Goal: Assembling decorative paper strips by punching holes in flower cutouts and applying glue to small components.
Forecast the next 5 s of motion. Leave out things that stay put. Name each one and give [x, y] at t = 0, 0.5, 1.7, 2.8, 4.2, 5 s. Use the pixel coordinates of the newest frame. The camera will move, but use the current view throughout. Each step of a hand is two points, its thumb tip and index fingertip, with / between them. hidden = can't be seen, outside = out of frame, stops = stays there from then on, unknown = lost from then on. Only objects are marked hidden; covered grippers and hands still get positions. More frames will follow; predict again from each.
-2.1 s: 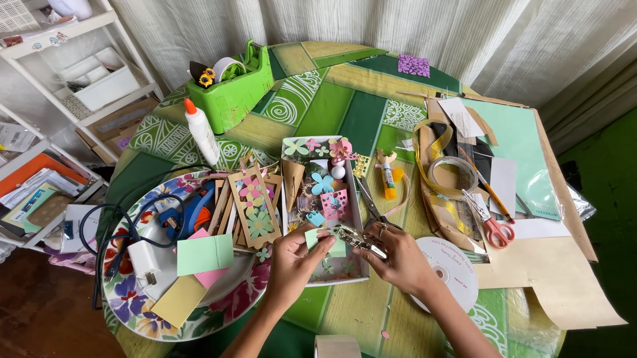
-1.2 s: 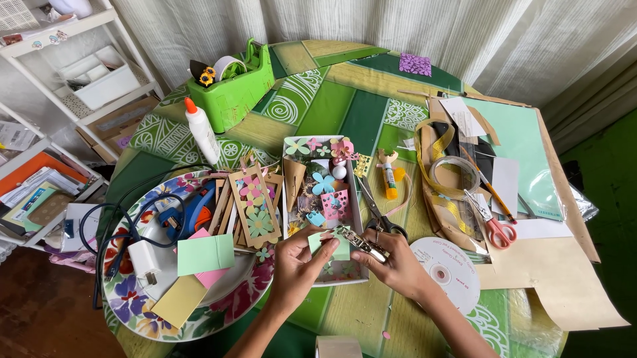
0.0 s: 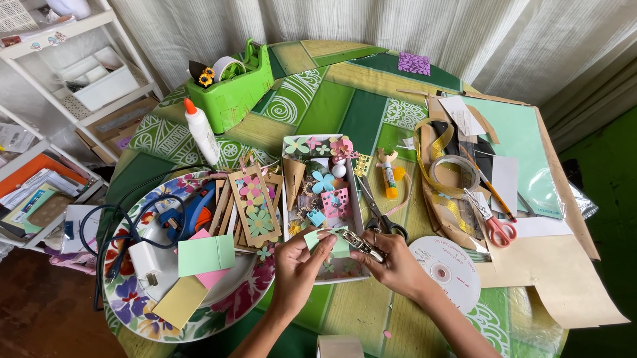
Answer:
left hand: [332, 240]/[338, 245] [329, 240]/[333, 242] [337, 246]/[333, 231] [333, 244]/[329, 227] [335, 247]/[327, 230] [334, 247]/[335, 233]

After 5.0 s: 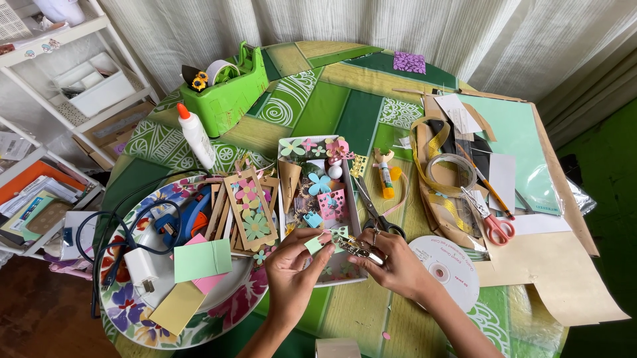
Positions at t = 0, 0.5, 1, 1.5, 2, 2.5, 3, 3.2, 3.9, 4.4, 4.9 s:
right hand: [349, 260]/[356, 249] [348, 261]/[353, 248] [346, 259]/[353, 251] [349, 257]/[354, 249] [345, 259]/[355, 255] [347, 260]/[355, 254] [349, 259]/[360, 253] [349, 259]/[362, 255] [348, 259]/[353, 252] [348, 260]/[374, 264] [348, 261]/[355, 254]

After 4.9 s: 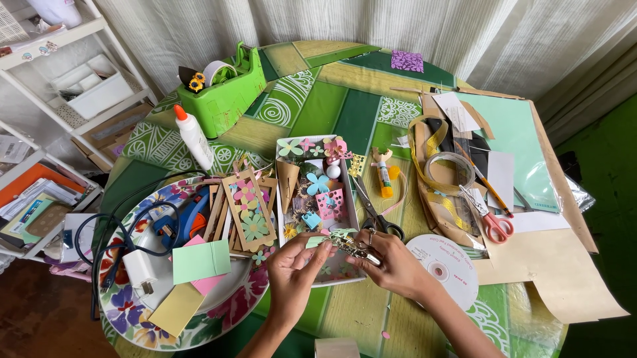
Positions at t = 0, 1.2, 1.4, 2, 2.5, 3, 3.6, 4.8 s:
left hand: [327, 249]/[330, 238] [328, 248]/[332, 245] [328, 250]/[333, 244] [327, 247]/[332, 253] [333, 249]/[324, 266] [335, 250]/[329, 265] [334, 250]/[337, 247] [328, 246]/[328, 243]

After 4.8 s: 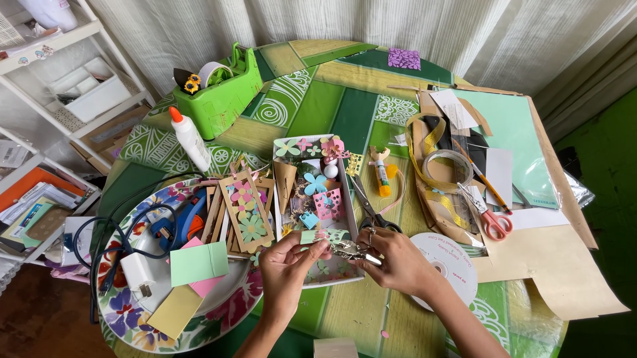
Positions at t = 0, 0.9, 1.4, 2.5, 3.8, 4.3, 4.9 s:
metal hole punch: [356, 252] [356, 251] [360, 252] [370, 225] [371, 233] [368, 239] [384, 224]
small green punched paper: [324, 238] [322, 240] [326, 240] [306, 216] [327, 265] [317, 255] [336, 241]
left hand: [326, 246]/[326, 243] [322, 247]/[320, 238] [324, 250]/[324, 239] [286, 221]/[297, 221] [330, 254]/[331, 240] [332, 256]/[332, 242] [344, 259]/[344, 256]
right hand: [351, 262]/[359, 252] [348, 262]/[369, 260] [350, 263]/[357, 250] [377, 242]/[378, 216] [350, 252]/[354, 243] [349, 266]/[354, 251] [357, 252]/[363, 244]

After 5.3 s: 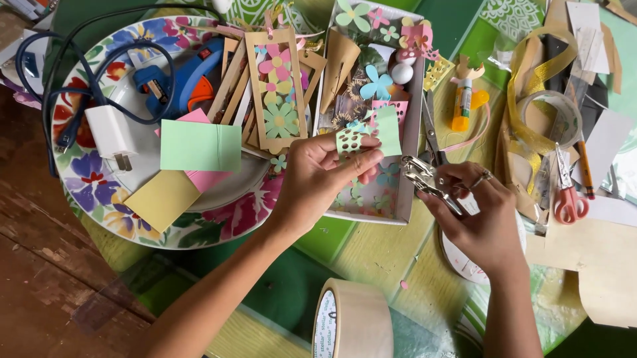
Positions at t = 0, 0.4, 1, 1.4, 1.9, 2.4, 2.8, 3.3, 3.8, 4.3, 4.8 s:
metal hole punch: [430, 186] [419, 191] [421, 197] [420, 194] [420, 193] [420, 192] [420, 191] [421, 196] [422, 188] [427, 193] [420, 198]
small green punched paper: [370, 136] [375, 141] [382, 154] [383, 157] [384, 156] [384, 159] [387, 159] [386, 163] [378, 165] [378, 172] [379, 182]
left hand: [377, 160]/[380, 150] [385, 169]/[388, 156] [391, 177]/[390, 179] [392, 174]/[363, 198] [394, 176]/[390, 185] [394, 180]/[392, 183] [395, 179]/[394, 188] [397, 182]/[395, 184] [401, 183]/[396, 178] [393, 177]/[348, 190] [393, 188]/[373, 196]
right hand: [423, 194]/[436, 181] [405, 200]/[420, 192] [401, 208]/[410, 215] [396, 205]/[405, 213] [398, 202]/[408, 212] [396, 201]/[410, 210] [394, 200]/[393, 194] [397, 199]/[399, 194] [400, 196]/[409, 196] [404, 205]/[417, 206] [406, 211]/[414, 200]

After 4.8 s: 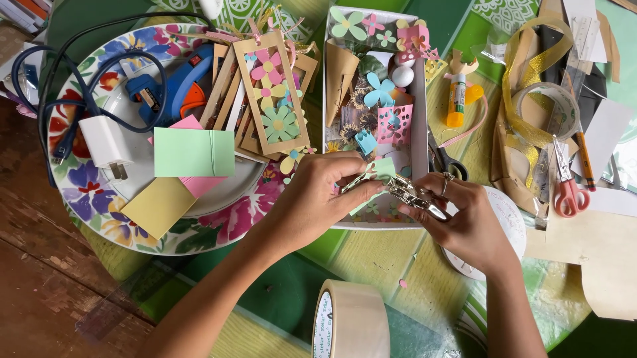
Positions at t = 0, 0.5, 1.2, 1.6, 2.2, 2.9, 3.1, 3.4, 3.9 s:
metal hole punch: [414, 196] [418, 195] [422, 191] [432, 188] [426, 194] stops
small green punched paper: [370, 182] [375, 170] [383, 172] [379, 168] [384, 185] [390, 184] [391, 185] [389, 185] [385, 188]
left hand: [384, 187]/[365, 196] [389, 183]/[373, 188] [391, 188]/[382, 198] [385, 173]/[384, 182] [397, 189]/[387, 200] [398, 190]/[401, 192] [399, 195]/[404, 192] [395, 194]/[401, 191] [394, 186]/[400, 188]
right hand: [400, 210]/[408, 198] [400, 204]/[411, 204] [418, 210]/[428, 200] [419, 204]/[427, 197] [413, 211]/[421, 214] [407, 206]/[419, 212] [404, 207]/[416, 217] [404, 206]/[416, 219] [401, 203]/[415, 209]

